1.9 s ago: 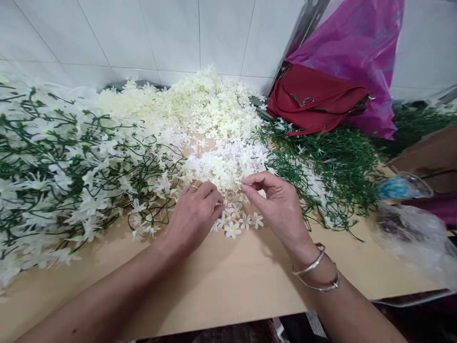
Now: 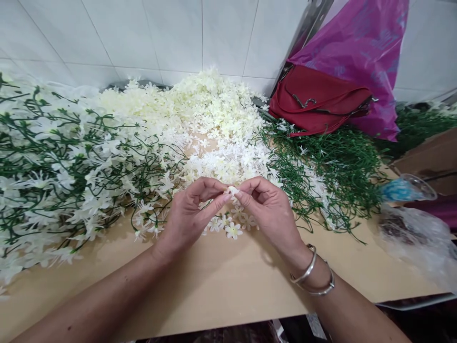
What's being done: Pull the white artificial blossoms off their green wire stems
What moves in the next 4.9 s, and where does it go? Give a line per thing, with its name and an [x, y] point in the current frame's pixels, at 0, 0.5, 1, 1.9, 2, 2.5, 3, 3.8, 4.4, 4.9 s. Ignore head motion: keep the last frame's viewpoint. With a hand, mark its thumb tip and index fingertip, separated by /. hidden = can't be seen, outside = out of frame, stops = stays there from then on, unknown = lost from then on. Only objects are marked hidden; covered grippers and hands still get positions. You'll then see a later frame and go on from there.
white artificial blossom: [232, 191] [233, 189] [233, 186] [230, 189] [232, 188] [236, 190] [231, 192] [237, 191] [258, 177] [244, 184]
left hand: [230, 197]/[227, 193] [227, 193]/[227, 192] [226, 193]/[228, 192] [224, 192]/[227, 189] [225, 192]/[228, 189] [234, 199]/[236, 194] [226, 196]/[228, 195] [227, 195]/[233, 194] [215, 194]/[219, 192] [212, 189]/[210, 194]
right hand: [233, 192]/[237, 194] [236, 191]/[243, 190] [230, 192]/[229, 179] [233, 190]/[235, 189] [233, 189]/[236, 191] [236, 187]/[238, 192] [232, 194]/[232, 193] [237, 187]/[239, 190] [260, 171]/[261, 177] [240, 185]/[243, 183]

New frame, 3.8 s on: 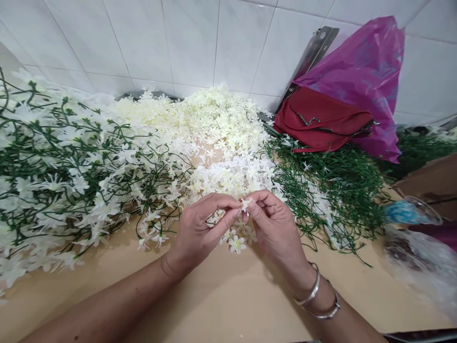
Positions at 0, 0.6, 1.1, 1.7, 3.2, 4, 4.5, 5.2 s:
white artificial blossom: [244, 205] [265, 192] [250, 198] [247, 198] [240, 208] [236, 210] [236, 211] [236, 206]
left hand: [234, 208]/[240, 208] [221, 205]/[224, 204] [218, 199]/[215, 204] [223, 200]/[223, 201] [232, 210]/[236, 210] [232, 212]/[233, 216] [231, 211]/[230, 218] [231, 210]/[230, 214]
right hand: [245, 201]/[246, 204] [267, 186]/[267, 191] [247, 199]/[249, 196] [244, 200]/[247, 200] [232, 211]/[240, 208] [229, 214]/[238, 213] [233, 213]/[239, 213] [235, 211]/[239, 209]

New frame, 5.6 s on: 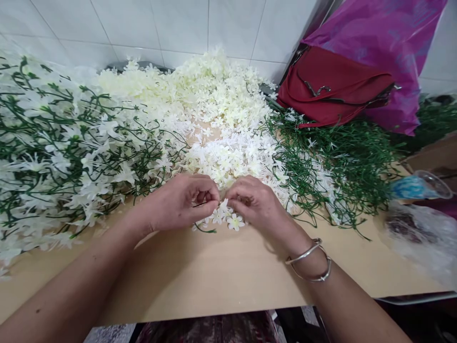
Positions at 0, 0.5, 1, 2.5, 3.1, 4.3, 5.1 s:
green wire stem: [203, 230] [196, 239] [196, 239] [196, 239] [196, 239] [196, 239] hidden
white artificial blossom: hidden hidden hidden [230, 181] [235, 177] [237, 178] [246, 176]
left hand: [216, 204]/[216, 209] [215, 186]/[218, 189] [228, 194]/[226, 188] [234, 182]/[222, 175] [220, 177]/[225, 169] [237, 185]/[235, 186] [206, 245]/[204, 247]
right hand: [230, 197]/[228, 206] [231, 194]/[229, 202] [250, 176]/[248, 180] [232, 186]/[233, 185] [243, 178]/[242, 176] [236, 185]/[239, 172] [248, 175]/[251, 181]

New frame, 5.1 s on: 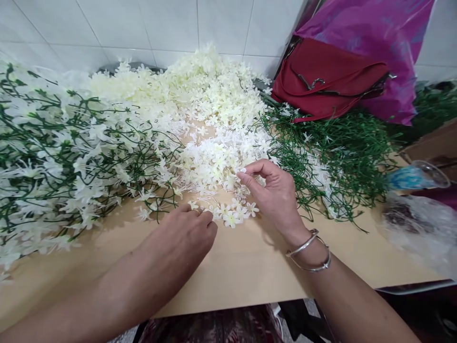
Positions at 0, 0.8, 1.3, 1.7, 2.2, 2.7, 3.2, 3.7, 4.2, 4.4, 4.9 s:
green wire stem: hidden [196, 176] [242, 224] [227, 189] [223, 202] [223, 210] [222, 209] [214, 201] hidden hidden hidden
white artificial blossom: [239, 173] [227, 245] [248, 164] [239, 183] [233, 189] [230, 189] [227, 187] [215, 170] hidden hidden hidden
left hand: [203, 244]/[201, 245] [197, 178]/[191, 178] [238, 231]/[239, 235] [227, 188]/[225, 188] [228, 190]/[228, 191] [225, 189]/[224, 192] [225, 188]/[224, 191] [205, 174]/[201, 163] unknown
right hand: [241, 173]/[244, 178] [226, 245]/[228, 248] [246, 165]/[251, 164] [236, 182]/[238, 181] [230, 188]/[234, 187] [225, 189]/[232, 190] [222, 186]/[230, 189] [248, 166]/[246, 169] [245, 177]/[244, 176] [247, 175]/[246, 178] [231, 187]/[231, 185]

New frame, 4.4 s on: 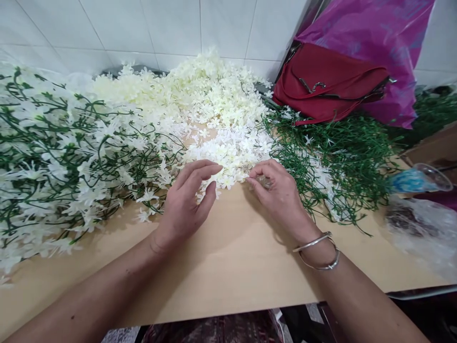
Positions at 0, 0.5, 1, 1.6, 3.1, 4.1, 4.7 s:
white artificial blossom: hidden [228, 187] [232, 181] [231, 189] [221, 187] [241, 224] [241, 218]
left hand: [212, 183]/[225, 171] [223, 188]/[225, 189] [225, 190]/[221, 192] [227, 191]/[223, 193] [216, 186]/[217, 177] [238, 222]/[243, 225] [237, 215]/[241, 219]
right hand: [250, 178]/[249, 181] [234, 190]/[234, 187] [240, 183]/[240, 186] [236, 186]/[236, 188] [248, 178]/[247, 180] [264, 156]/[256, 154] [251, 156]/[247, 158]

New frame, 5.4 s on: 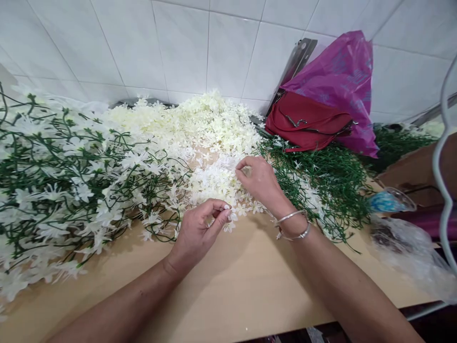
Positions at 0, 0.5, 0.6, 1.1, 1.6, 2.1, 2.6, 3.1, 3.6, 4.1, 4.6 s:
white artificial blossom: [229, 212] [218, 197] [218, 196] [224, 196] [224, 198] [224, 204] [225, 201] [219, 197] [213, 195] [219, 199] [220, 199]
left hand: [228, 211]/[228, 212] [220, 196]/[215, 197] [221, 196]/[214, 196] [228, 200]/[221, 197] [225, 202]/[223, 198] [219, 206]/[229, 204] [224, 201]/[220, 202] [223, 199]/[217, 199] [217, 194]/[207, 195] [224, 198]/[217, 199] [223, 199]/[220, 200]
right hand: [239, 170]/[236, 172] [238, 188]/[239, 187] [238, 189]/[239, 189] [231, 195]/[239, 194] [228, 198]/[231, 195] [228, 204]/[230, 206] [231, 202]/[227, 209] [225, 203]/[224, 206] [230, 198]/[233, 200] [226, 200]/[225, 205] [228, 201]/[227, 206]

